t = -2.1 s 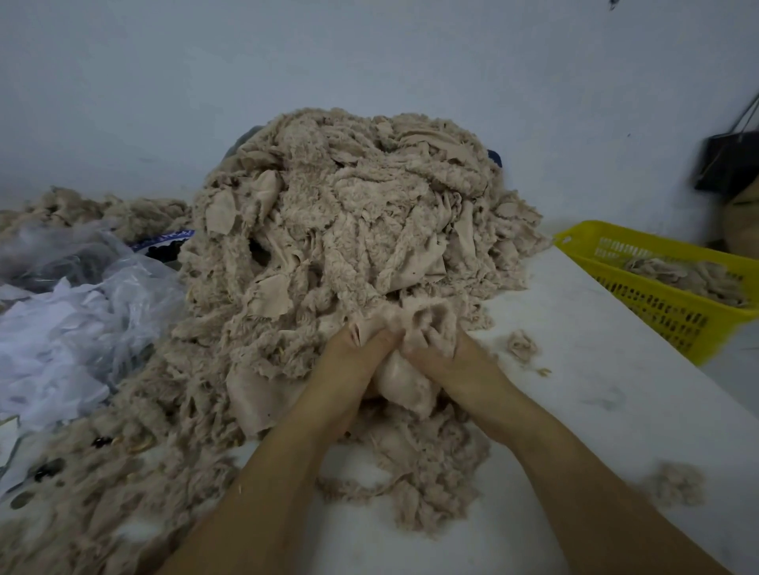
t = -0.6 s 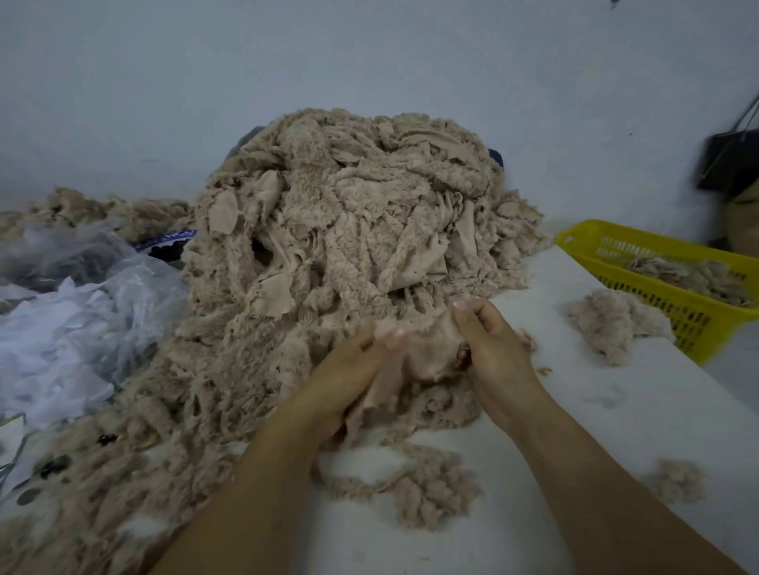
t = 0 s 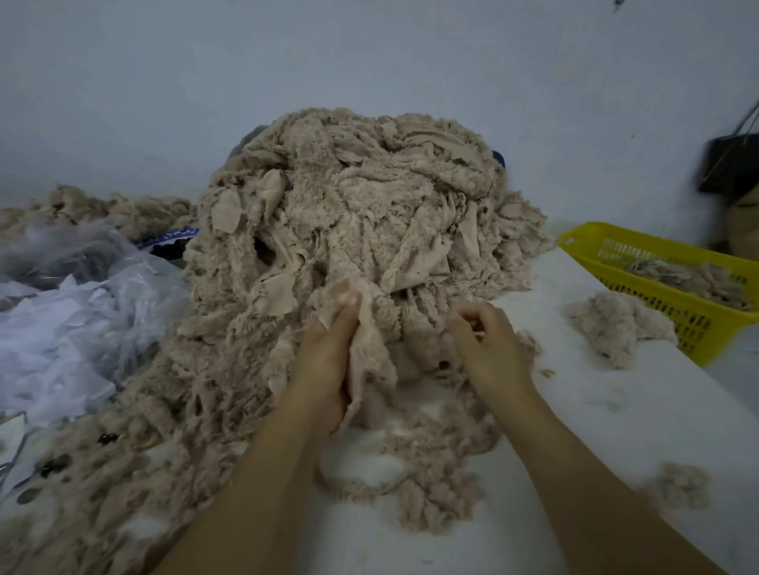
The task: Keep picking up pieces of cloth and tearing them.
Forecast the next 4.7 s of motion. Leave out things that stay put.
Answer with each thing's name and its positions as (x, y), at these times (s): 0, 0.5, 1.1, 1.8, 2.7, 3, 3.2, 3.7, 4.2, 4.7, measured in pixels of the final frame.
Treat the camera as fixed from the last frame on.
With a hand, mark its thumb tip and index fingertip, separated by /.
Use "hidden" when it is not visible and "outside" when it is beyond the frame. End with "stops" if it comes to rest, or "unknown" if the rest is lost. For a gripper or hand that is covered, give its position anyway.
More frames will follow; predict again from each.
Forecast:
beige cloth scrap: (362, 344) (410, 368) (437, 348) (363, 329) (431, 321) (437, 332) (431, 330) (456, 327) (397, 362) (430, 330)
left hand: (359, 299)/(379, 310) (413, 326)/(417, 334) (392, 340)/(370, 360) (328, 288)/(366, 289) (392, 340)/(396, 361) (408, 319)/(393, 350) (395, 305)/(401, 342) (378, 315)/(387, 332) (381, 306)/(398, 318) (365, 301)/(385, 306)
right hand: (447, 310)/(447, 324) (435, 304)/(420, 332) (506, 297)/(490, 320) (500, 279)/(452, 292) (457, 302)/(450, 311) (476, 301)/(485, 321) (475, 299)/(489, 319) (474, 298)/(469, 294) (393, 349)/(390, 356) (442, 310)/(421, 301)

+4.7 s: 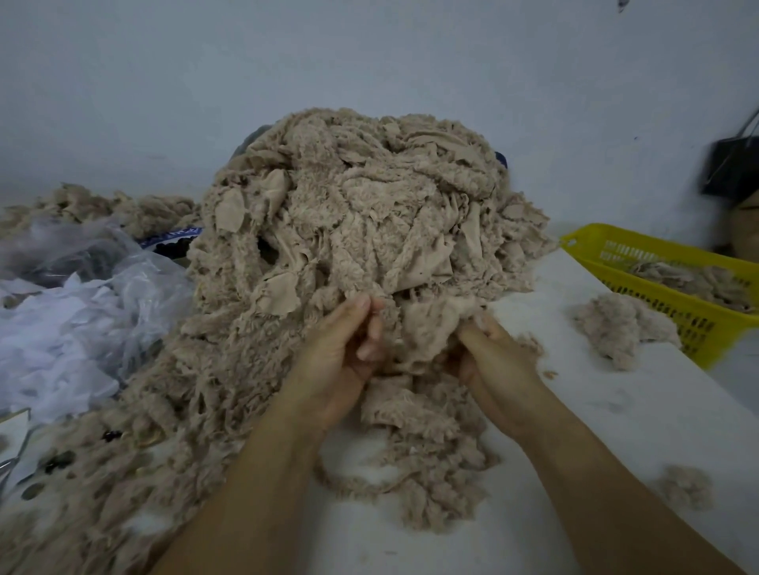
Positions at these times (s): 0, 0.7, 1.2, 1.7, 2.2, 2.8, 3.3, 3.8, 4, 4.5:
beige cloth scrap: (433, 330) (419, 314) (448, 319) (620, 329) stops
frayed beige cloth piece: (415, 415) (415, 415) (415, 415) (405, 380) (402, 322) (427, 362) (433, 350) (398, 357) (404, 355) (405, 353)
left hand: (369, 300)/(388, 305) (347, 310)/(354, 309) (397, 323)/(411, 300) (376, 314)/(387, 325) (325, 301)/(328, 289) (402, 344)/(415, 301) (423, 319)/(424, 314) (364, 310)/(393, 325) (400, 301)/(402, 301) (389, 300)/(415, 314)
right hand: (445, 310)/(424, 301) (469, 296)/(457, 292) (445, 321)/(446, 314) (388, 353)/(386, 355) (443, 301)/(443, 330) (434, 315)/(429, 357) (439, 309)/(423, 345) (431, 315)/(425, 343) (430, 317)/(436, 347) (437, 309)/(446, 343)

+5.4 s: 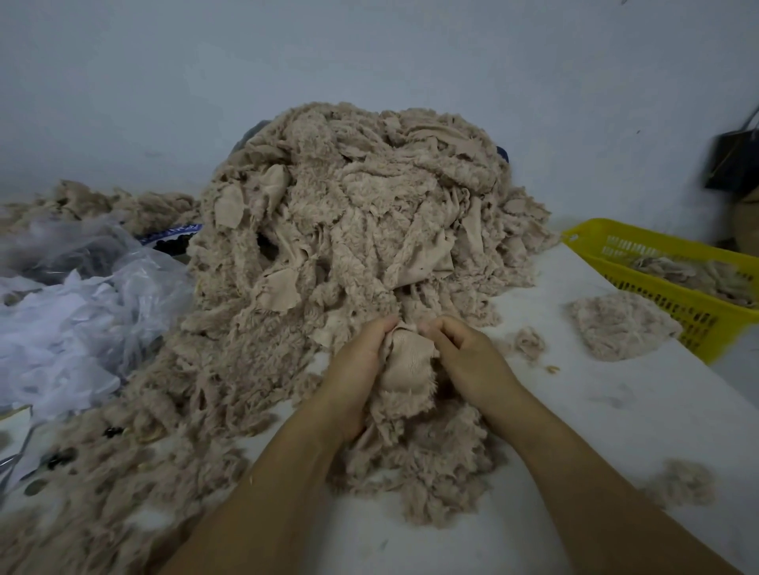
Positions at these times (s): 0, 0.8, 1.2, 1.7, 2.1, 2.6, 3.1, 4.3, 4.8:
frayed beige cloth piece: (406, 373) (358, 349) (369, 333) (398, 333) (425, 363) (390, 350) (383, 323) (361, 320) (427, 354)
left hand: (397, 314)/(426, 338) (323, 290)/(371, 296) (305, 291)/(352, 284) (343, 292)/(391, 288) (426, 323)/(421, 352) (345, 299)/(360, 295) (295, 295)/(310, 286) (333, 286)/(331, 283) (425, 314)/(441, 332)
right hand: (414, 318)/(416, 343) (422, 304)/(414, 328) (385, 355)/(390, 384) (429, 316)/(442, 346) (447, 301)/(424, 317) (467, 286)/(422, 331) (450, 305)/(420, 319) (435, 313)/(433, 336) (466, 290)/(452, 306)

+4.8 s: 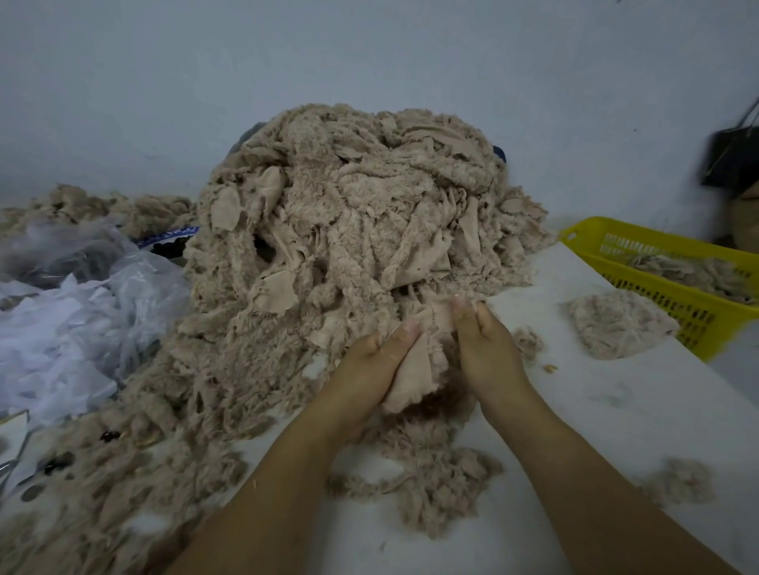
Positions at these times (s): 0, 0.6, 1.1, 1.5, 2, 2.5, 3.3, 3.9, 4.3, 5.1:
frayed beige cloth piece: (425, 353) (411, 335) (534, 264) (620, 307) stops
fuzzy beige cloth strip: hidden hidden hidden hidden (376, 344) (414, 332) (392, 385) (411, 392) (393, 398) (381, 386)
left hand: (421, 314)/(438, 331) (401, 305)/(411, 342) (394, 310)/(422, 325) (421, 341)/(440, 354) (380, 313)/(393, 329) (451, 359)/(425, 387) (371, 302)/(388, 330) (397, 317)/(403, 344) (362, 302)/(392, 328) (322, 295)/(324, 299)
right hand: (462, 290)/(449, 306) (441, 289)/(437, 301) (549, 257)/(502, 250) (441, 347)/(448, 337) (374, 380)/(371, 391) (423, 319)/(406, 333) (389, 342)/(398, 387) (478, 290)/(462, 326) (419, 319)/(427, 282) (406, 322)/(399, 314)

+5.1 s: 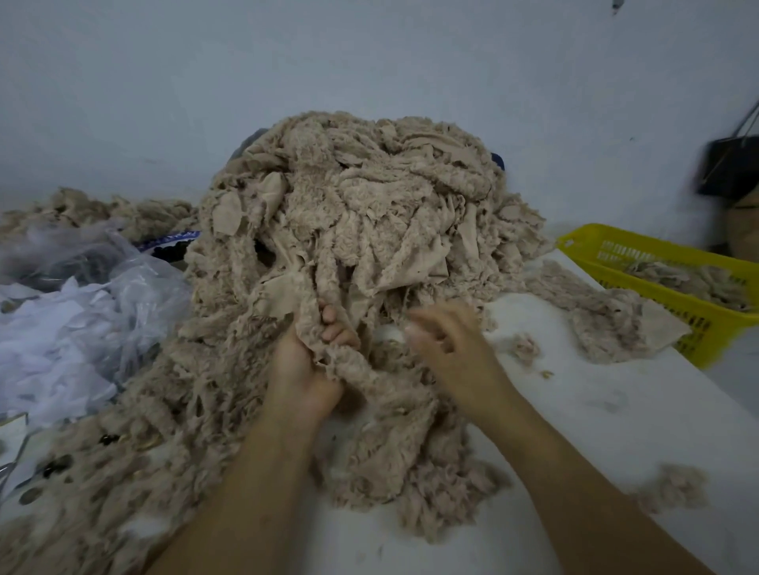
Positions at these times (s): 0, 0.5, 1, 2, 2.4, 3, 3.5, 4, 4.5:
fuzzy beige cloth strip: (379, 391) (397, 339) (358, 338) (636, 325) stops
fuzzy beige cloth piece: hidden hidden hidden (342, 311) (407, 318) (368, 343) (382, 324) (382, 330) (376, 333)
left hand: (322, 300)/(324, 304) (350, 289)/(375, 312) (352, 293)/(376, 310) (336, 323)/(334, 331) (436, 368)/(445, 372) (314, 300)/(333, 295) (360, 307)/(384, 310) (395, 325)/(406, 334) (372, 311)/(392, 308)
right hand: (405, 327)/(398, 319) (432, 317)/(427, 315) (458, 303)/(440, 319) (489, 303)/(460, 315) (424, 325)/(413, 347) (403, 335)/(391, 362) (431, 323)/(435, 338) (417, 336)/(417, 335) (430, 317)/(402, 337)

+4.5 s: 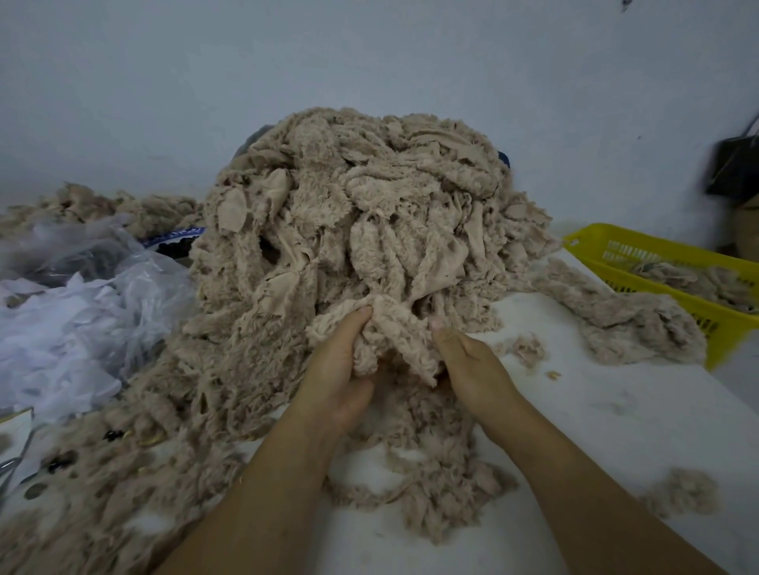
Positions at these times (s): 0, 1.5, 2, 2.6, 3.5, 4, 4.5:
fuzzy beige cloth piece: (382, 332) (395, 336) (394, 331) (412, 354) (405, 356) (398, 350) (354, 337)
left hand: (378, 309)/(398, 307) (304, 286)/(349, 286) (384, 312)/(383, 300) (442, 364)/(436, 351) (390, 346)/(399, 341) (370, 324)/(383, 301) (334, 306)/(358, 307)
right hand: (436, 316)/(408, 336) (493, 291)/(486, 294) (483, 293)/(479, 323) (544, 284)/(537, 329) (421, 322)/(419, 329) (489, 300)/(475, 316) (402, 356)/(416, 361)

